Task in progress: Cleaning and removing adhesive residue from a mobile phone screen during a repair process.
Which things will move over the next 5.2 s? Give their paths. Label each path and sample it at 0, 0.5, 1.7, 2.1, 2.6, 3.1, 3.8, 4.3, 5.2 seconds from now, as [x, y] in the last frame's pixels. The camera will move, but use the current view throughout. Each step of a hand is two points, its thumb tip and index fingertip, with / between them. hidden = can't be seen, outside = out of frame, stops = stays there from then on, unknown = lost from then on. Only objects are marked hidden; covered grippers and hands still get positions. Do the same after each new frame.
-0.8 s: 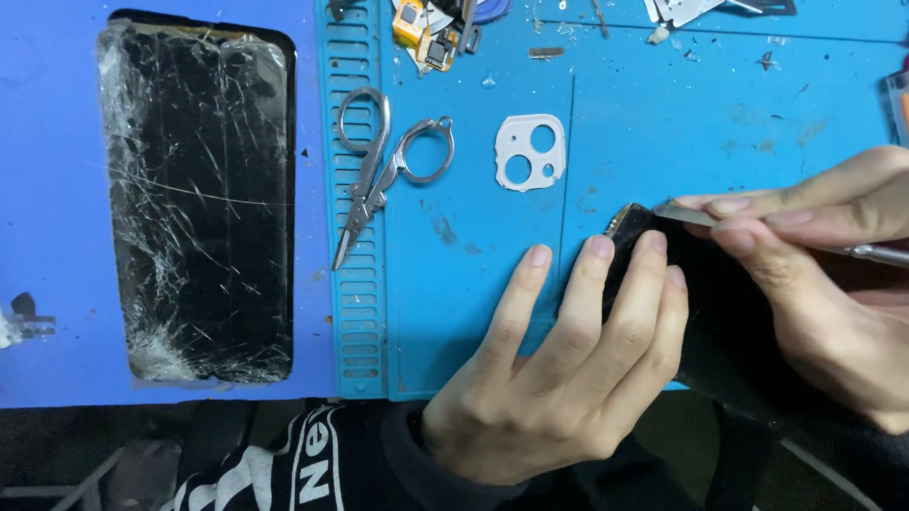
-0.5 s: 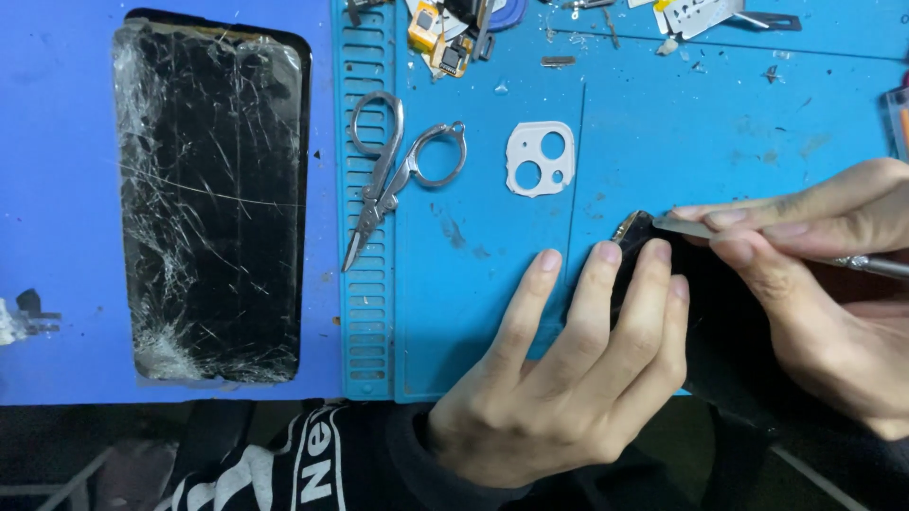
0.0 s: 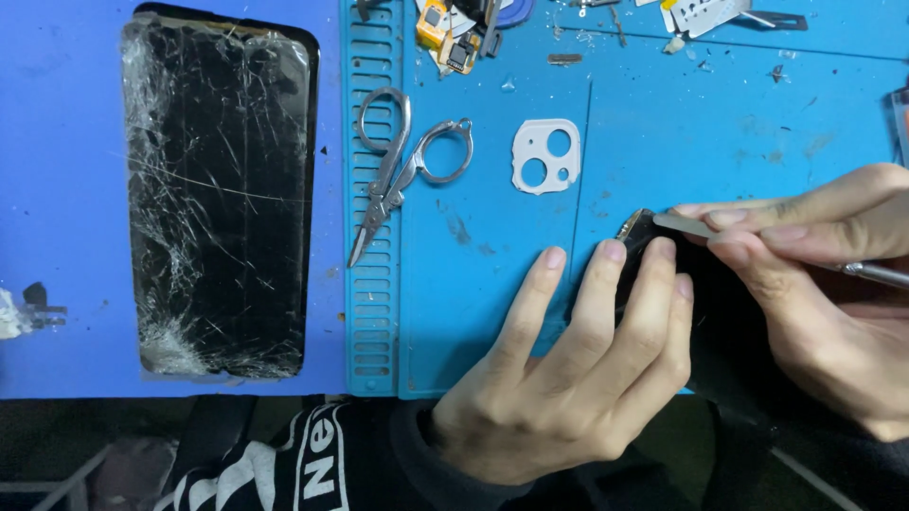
metal scalpel: [812, 261] [806, 253] [799, 273] [796, 272] [793, 266] stops
right hand: [740, 231]/[758, 230] [734, 231]/[746, 230] [720, 244]/[726, 240] [715, 241]/[726, 246] [714, 232]/[747, 235] [718, 233]/[736, 235] [709, 232]/[736, 248] [711, 229]/[767, 229] [715, 237]/[745, 239]

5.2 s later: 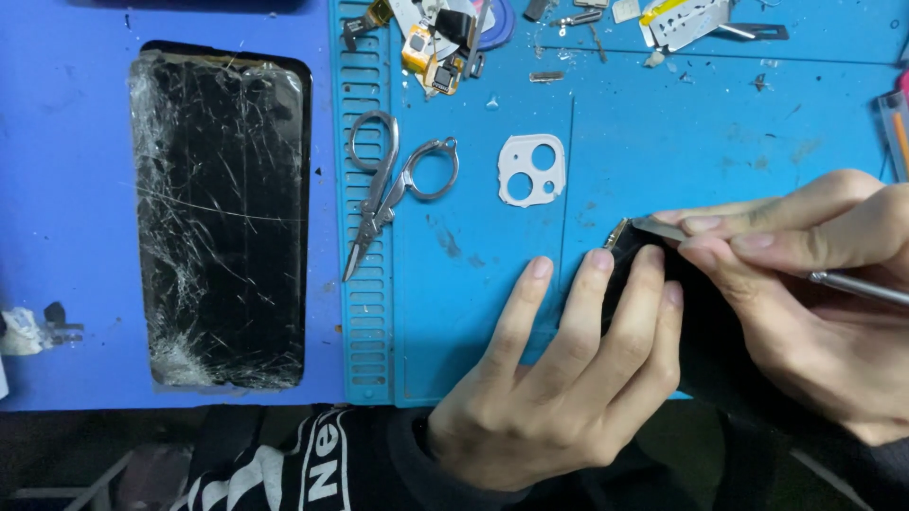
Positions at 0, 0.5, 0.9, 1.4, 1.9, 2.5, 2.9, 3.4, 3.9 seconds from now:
right hand: [706, 243]/[735, 246] [709, 237]/[757, 238] [703, 241]/[754, 238] [708, 248]/[761, 238] [713, 248]/[755, 243] [723, 246]/[752, 245] [716, 248]/[744, 239] [714, 237]/[749, 245] [715, 247]/[740, 251]

